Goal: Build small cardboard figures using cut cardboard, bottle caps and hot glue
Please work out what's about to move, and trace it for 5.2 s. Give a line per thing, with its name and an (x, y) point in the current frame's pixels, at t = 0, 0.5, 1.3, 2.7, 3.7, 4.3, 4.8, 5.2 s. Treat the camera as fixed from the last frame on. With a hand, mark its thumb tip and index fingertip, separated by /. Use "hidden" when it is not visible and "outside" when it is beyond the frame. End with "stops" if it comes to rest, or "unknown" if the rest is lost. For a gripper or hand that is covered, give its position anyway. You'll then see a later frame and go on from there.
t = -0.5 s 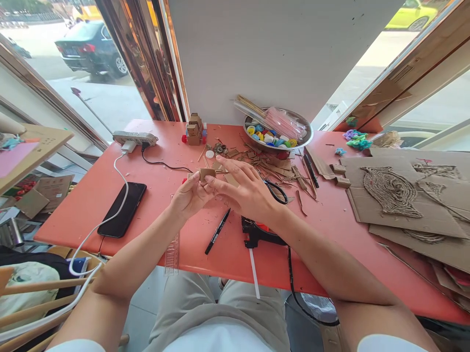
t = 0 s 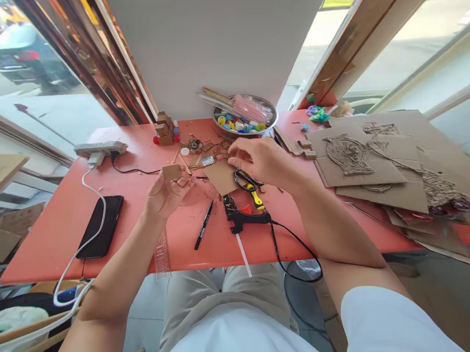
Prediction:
small folded cardboard box: (172, 173) (184, 172) (204, 168) (207, 169) (213, 179) (206, 171) (182, 164) (179, 159)
black-handled scissors: (245, 179) (247, 172) (225, 179) (249, 159) (233, 181) (254, 168) (247, 173) (242, 178)
left hand: (162, 159)/(170, 157) (179, 167)/(175, 164) (199, 168)/(198, 155) (209, 177)/(197, 155) (218, 187)/(207, 158) (206, 180)/(201, 158) (178, 172)/(179, 151) (171, 158)/(172, 141)
right hand: (225, 160)/(223, 156) (254, 179)/(253, 181) (223, 196)/(225, 189) (237, 172)/(244, 171) (234, 192)/(235, 185) (252, 171)/(258, 165) (247, 162)/(239, 167) (244, 166)/(236, 175)

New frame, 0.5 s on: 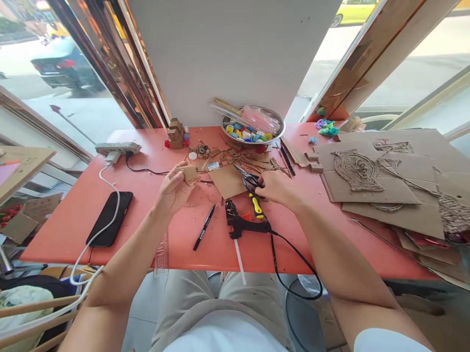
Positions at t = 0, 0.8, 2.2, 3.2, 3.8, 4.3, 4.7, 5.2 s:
small folded cardboard box: (189, 174) (207, 172) (210, 173) (215, 183) (209, 175) (187, 166) (185, 162) (162, 163)
black-handled scissors: (250, 180) (227, 184) (252, 167) (234, 187) (256, 176) (248, 181) (242, 185) (242, 185)
left hand: (184, 170)/(181, 166) (202, 171)/(203, 159) (211, 181)/(202, 159) (219, 191)/(211, 163) (207, 183)/(206, 163) (183, 174)/(186, 155) (178, 161)/(180, 145) (160, 168)/(158, 150)
right hand: (256, 187)/(256, 189) (224, 200)/(226, 194) (240, 179)/(247, 178) (235, 197)/(236, 191) (254, 179)/(261, 173) (251, 170)/(242, 174) (247, 174)/(238, 181) (243, 170)/(241, 172)

